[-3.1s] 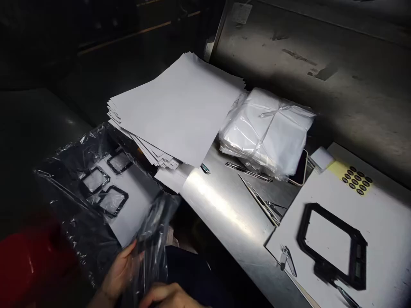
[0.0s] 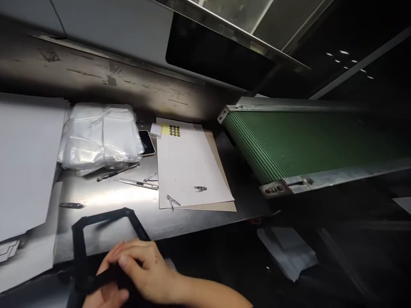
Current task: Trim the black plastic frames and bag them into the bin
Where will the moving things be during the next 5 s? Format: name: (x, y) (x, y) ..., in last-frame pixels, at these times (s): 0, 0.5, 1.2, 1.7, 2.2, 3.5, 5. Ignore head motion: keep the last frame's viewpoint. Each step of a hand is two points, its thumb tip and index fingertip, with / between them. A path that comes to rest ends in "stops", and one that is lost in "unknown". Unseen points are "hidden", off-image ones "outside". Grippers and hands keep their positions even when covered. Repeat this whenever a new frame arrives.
black plastic frame: (110, 250) (117, 242) (124, 241) (114, 251) (105, 257) (110, 245) (110, 244)
slim craft knife: (137, 183) (137, 183) (137, 183) (137, 183) (137, 183) (124, 215) (130, 223)
left hand: (125, 283)/(119, 246) (127, 271)/(127, 261) (135, 285)/(135, 268) unknown
right hand: (118, 263)/(99, 272) (176, 210)/(178, 202) (181, 207)/(180, 200) (152, 242)/(143, 252) (134, 260)/(124, 275) (129, 212)/(120, 214) (120, 223)/(121, 230)

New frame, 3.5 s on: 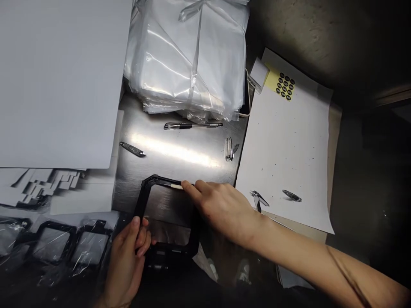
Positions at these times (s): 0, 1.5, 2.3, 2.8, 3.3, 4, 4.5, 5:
slim craft knife: (189, 189) (201, 210) (200, 199) (192, 191) (191, 190) (190, 191) (195, 190) (196, 193)
right hand: (203, 194)/(186, 187) (190, 204)/(193, 217) (209, 206)/(196, 203) (207, 201)/(189, 194) (207, 194)/(190, 190) (201, 195)/(186, 188) (202, 197)/(198, 202) (191, 195)/(201, 204)

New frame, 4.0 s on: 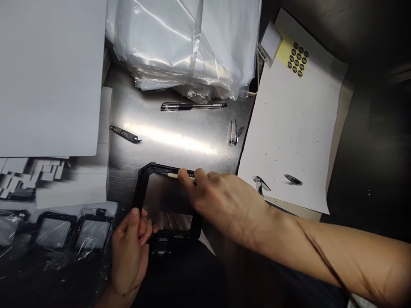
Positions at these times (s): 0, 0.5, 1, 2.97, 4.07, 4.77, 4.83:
slim craft knife: (191, 179) (196, 177) (197, 181) (204, 147) (199, 184) stops
right hand: (204, 182)/(186, 176) (204, 184)/(199, 190) (192, 183)/(204, 191) (131, 275)/(141, 260) (199, 188)/(181, 172) (194, 185)/(176, 172) (192, 187)/(175, 172)

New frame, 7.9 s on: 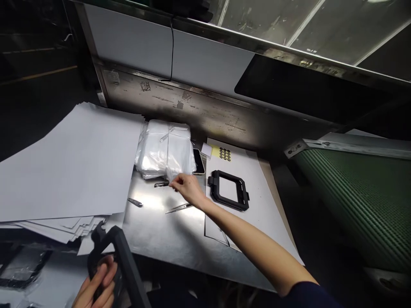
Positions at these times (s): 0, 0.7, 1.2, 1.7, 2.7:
clear plastic bag: (168, 174) (188, 265) outside outside outside
right hand: (170, 183)/(172, 187) (230, 241)/(223, 253) (192, 297)/(200, 294) outside outside

